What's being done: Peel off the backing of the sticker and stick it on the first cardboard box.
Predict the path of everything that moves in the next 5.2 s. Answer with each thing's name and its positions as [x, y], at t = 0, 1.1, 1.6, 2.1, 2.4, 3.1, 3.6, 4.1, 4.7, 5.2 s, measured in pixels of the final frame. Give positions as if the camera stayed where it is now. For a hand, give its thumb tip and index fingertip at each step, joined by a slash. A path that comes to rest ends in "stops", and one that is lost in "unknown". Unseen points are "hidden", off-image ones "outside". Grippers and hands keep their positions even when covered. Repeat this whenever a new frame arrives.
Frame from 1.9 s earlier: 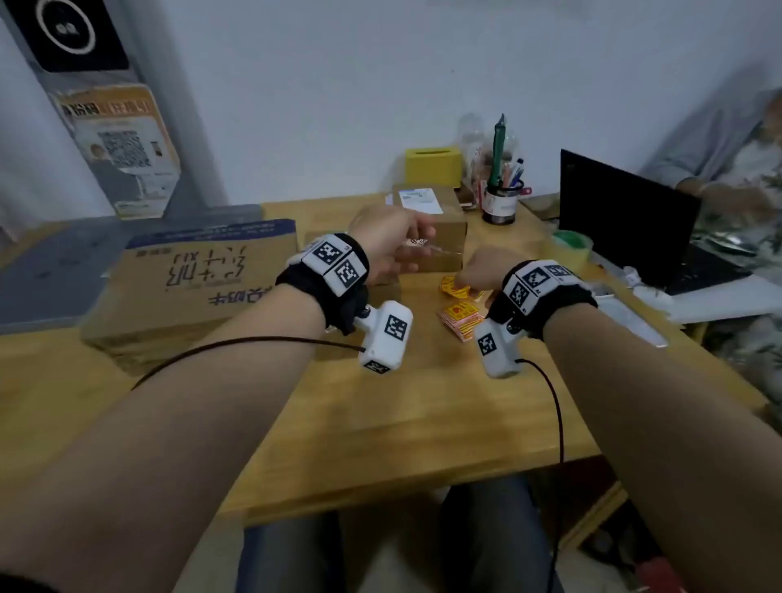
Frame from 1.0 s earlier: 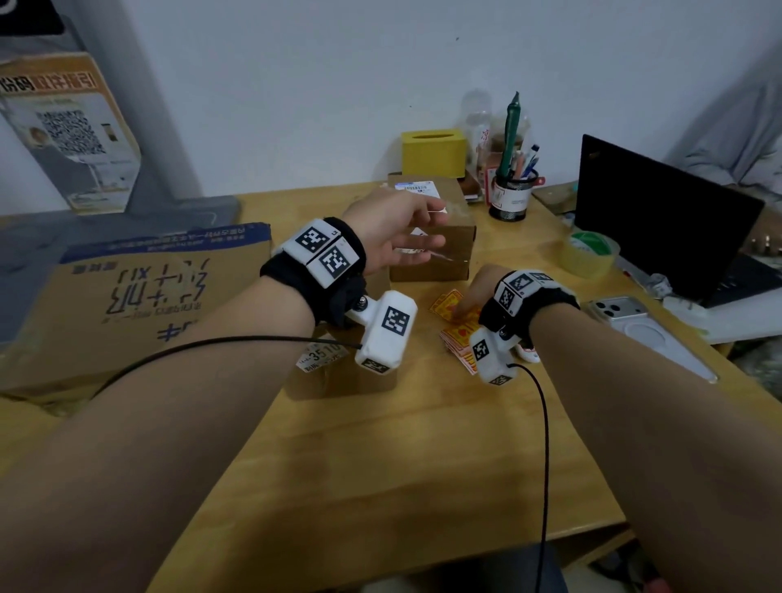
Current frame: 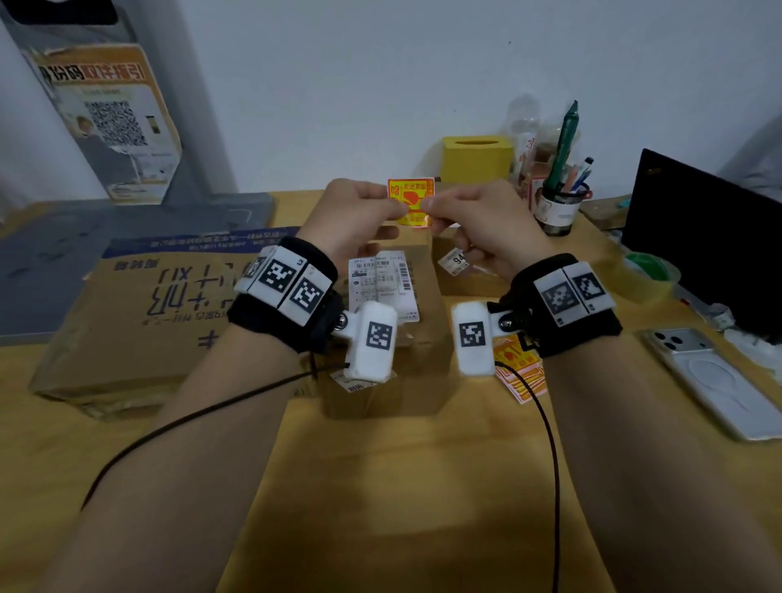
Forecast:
curled yellow fragile sticker: [411, 202] [425, 203] [420, 204] [422, 205] [424, 203] [425, 197] [469, 241] [519, 329] hidden hidden
left hand: [408, 205]/[406, 201] [415, 214]/[424, 213] [399, 218]/[416, 208] [401, 219]/[417, 207] [405, 219]/[421, 208] [412, 221]/[421, 203] [450, 215]/[466, 205] [473, 225]/[485, 216] [472, 212]/[488, 206] [482, 217]/[494, 213]
right hand: [427, 201]/[426, 213] [419, 209]/[419, 226] [417, 213]/[415, 224] [416, 214]/[416, 223] [418, 212]/[416, 219] [421, 205]/[417, 216] [484, 250]/[482, 248] [489, 302]/[504, 303] [487, 322]/[508, 318] [486, 330]/[508, 325]

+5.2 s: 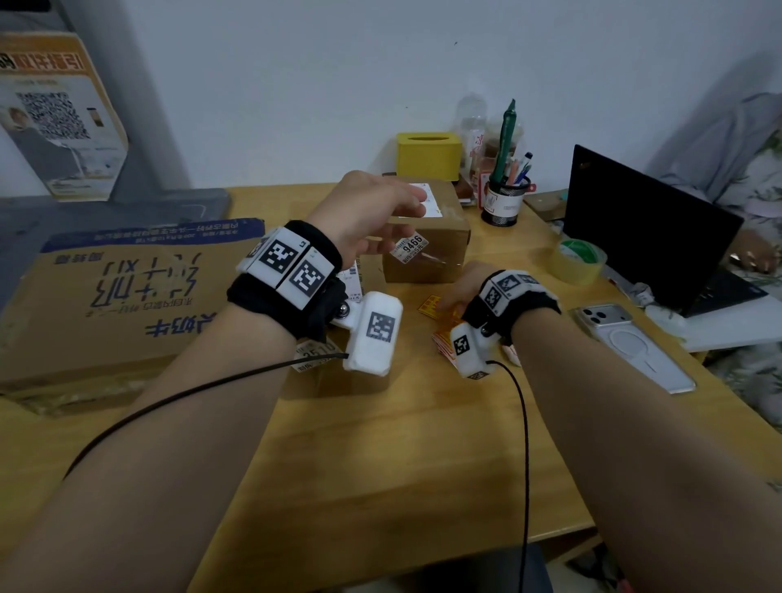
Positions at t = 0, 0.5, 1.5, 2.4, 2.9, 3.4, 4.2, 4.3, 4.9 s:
yellow and red fragile sticker: [436, 307] [416, 249] [359, 205] [363, 200] [363, 199] [360, 200] [358, 202] [358, 203] [347, 220]
left hand: [414, 204]/[426, 200] [382, 201]/[394, 197] [329, 194]/[343, 204] [331, 188]/[345, 197] [333, 188]/[345, 197] [335, 189]/[343, 198] [340, 194]/[346, 203] [339, 197]/[344, 206] [343, 202]/[350, 219]
right hand: [433, 312]/[455, 308] [414, 257]/[428, 265] [364, 209]/[370, 222] [366, 203]/[368, 216] [367, 203]/[373, 217] [361, 205]/[363, 219] [357, 207]/[361, 221] [357, 207]/[360, 220] [343, 193]/[340, 213]

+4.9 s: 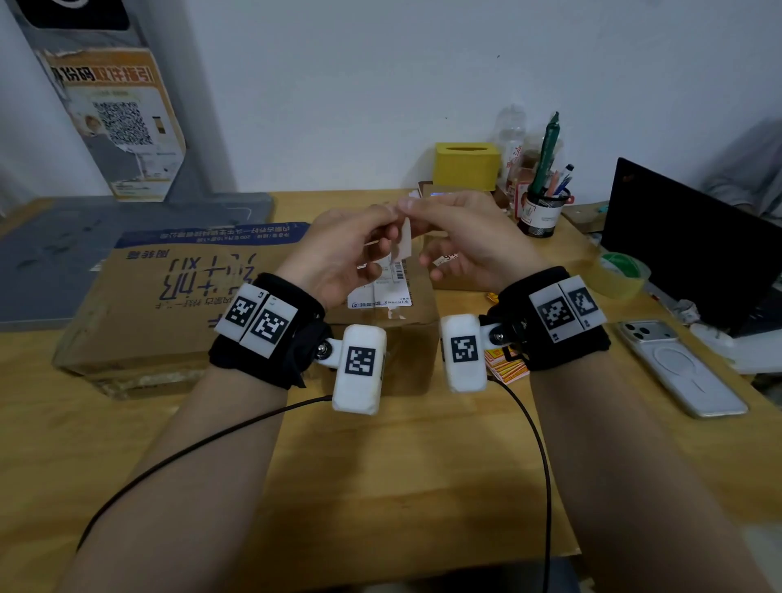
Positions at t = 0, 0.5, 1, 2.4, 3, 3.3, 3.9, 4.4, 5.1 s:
yellow and red fragile sticker: [404, 227] [399, 222] [423, 204] [389, 221] [381, 229] [395, 255] [397, 282] stops
left hand: [400, 210]/[407, 226] [386, 213]/[392, 227] [389, 216]/[390, 223] [394, 224]/[400, 219] [361, 222]/[375, 220] [361, 238]/[369, 237] [356, 251]/[366, 242] [362, 248]/[369, 239] [368, 248]/[377, 245]
right hand: [401, 202]/[395, 220] [412, 200]/[406, 214] [449, 192]/[438, 203] [395, 195]/[393, 222] [396, 224]/[403, 238] [405, 246]/[424, 261] [408, 273]/[425, 290] [404, 278]/[415, 285] [401, 278]/[416, 286]

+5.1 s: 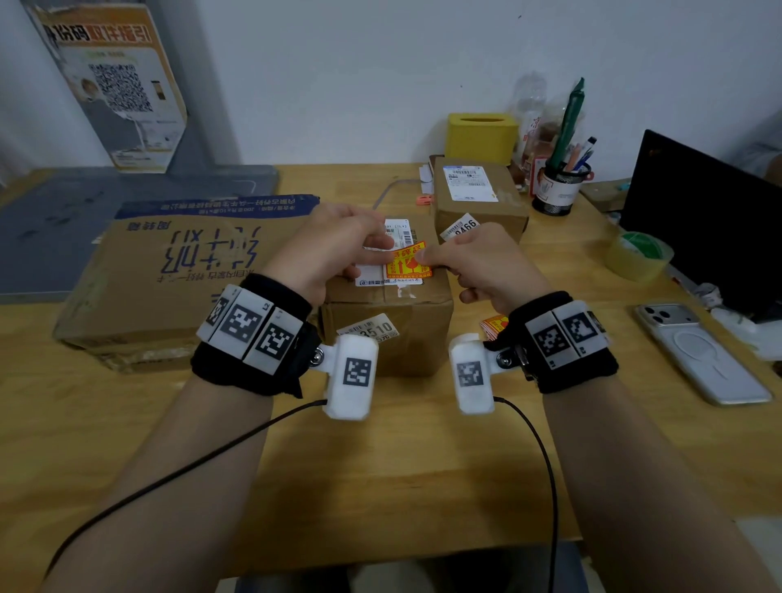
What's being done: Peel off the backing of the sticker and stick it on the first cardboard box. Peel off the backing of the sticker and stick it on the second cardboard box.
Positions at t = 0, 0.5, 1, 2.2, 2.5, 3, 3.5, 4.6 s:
small cardboard box labeled 3510: [387, 296] [387, 296] [387, 296] [387, 296] [387, 296] [385, 294] [384, 151] [363, 186]
yellow and red fragile sticker: [408, 262] [407, 265] [408, 267] [407, 267] [407, 266] [407, 266] [403, 140] [382, 174]
left hand: [378, 221]/[387, 218] [372, 217]/[384, 214] [375, 215]/[376, 217] [386, 225]/[388, 230] [385, 227]/[387, 231] [356, 246]/[343, 233] [347, 143]/[345, 115] [455, 175]/[441, 178]
right hand: [412, 254]/[427, 262] [424, 219]/[404, 229] [412, 232]/[386, 238] [435, 244]/[416, 241] [434, 228]/[406, 241] [429, 279]/[429, 282] [431, 172]/[415, 153] [501, 190]/[504, 186]

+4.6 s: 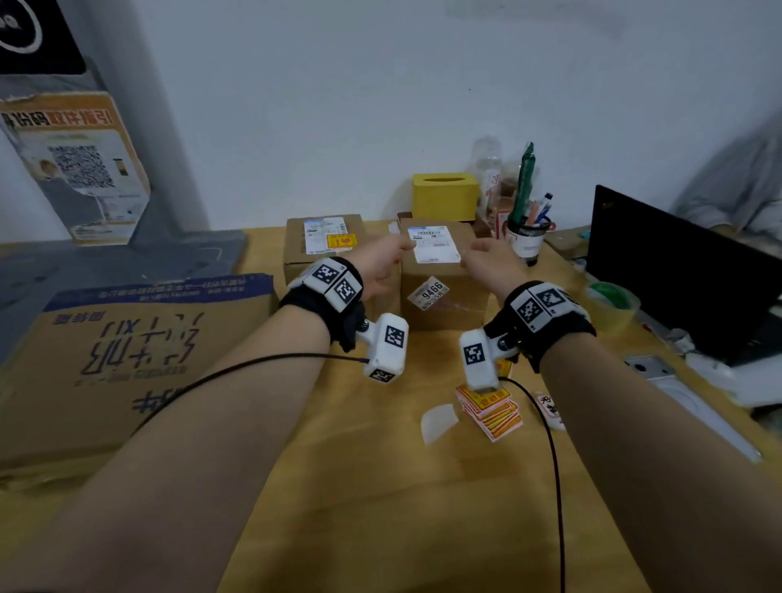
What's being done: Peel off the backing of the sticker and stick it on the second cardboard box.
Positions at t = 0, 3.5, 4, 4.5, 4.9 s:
small cardboard box labeled 9466: [440, 271] [370, 392] stops
left hand: [414, 242]/[403, 243] [434, 330]/[438, 335] [427, 330]/[419, 324] [436, 326]/[422, 318] [422, 323]/[425, 320]
right hand: [462, 253]/[466, 246] [494, 383]/[514, 372] [485, 375]/[506, 361] [492, 380]/[509, 357] [497, 367]/[512, 365]

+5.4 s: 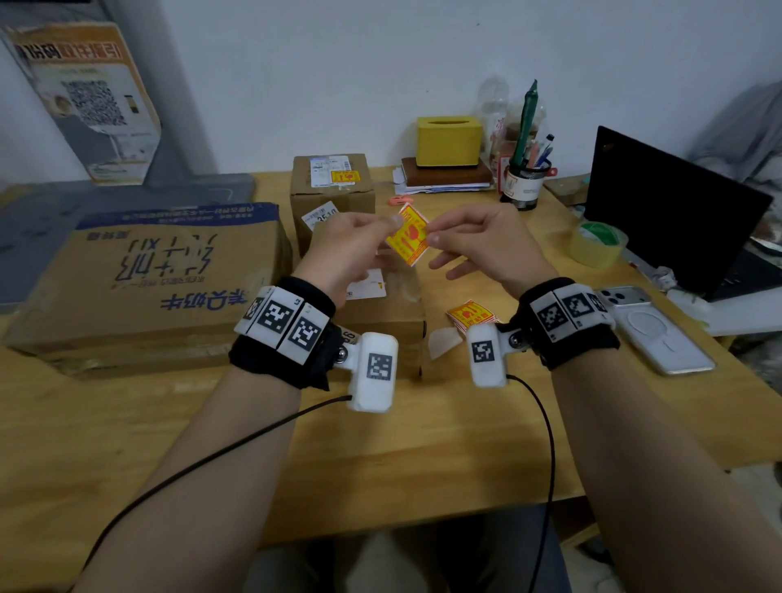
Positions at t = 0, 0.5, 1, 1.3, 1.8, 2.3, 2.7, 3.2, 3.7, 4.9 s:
curled yellow fragile sticker: [487, 257] [487, 257] [487, 257] [487, 257] [487, 257] [473, 237] [409, 193] [350, 224] [359, 213] [353, 222]
flat yellow fragile sticker: [409, 234] [376, 243] [370, 246] [402, 235] [458, 295] stops
left hand: [400, 212]/[400, 221] [362, 232]/[362, 221] [360, 232]/[358, 227] [381, 225]/[375, 213] [426, 208]/[430, 199] [415, 207]/[422, 201] [375, 199]/[391, 226] [341, 217]/[350, 232] [351, 239]/[361, 233] [352, 234]/[361, 230]
right hand: [431, 240]/[429, 234] [405, 225]/[395, 233] [399, 230]/[390, 243] [429, 220]/[420, 236] [494, 283]/[506, 292] [479, 248]/[473, 247] [423, 203]/[426, 181] [389, 237]/[377, 230] [394, 225]/[385, 217] [370, 226]/[364, 228]

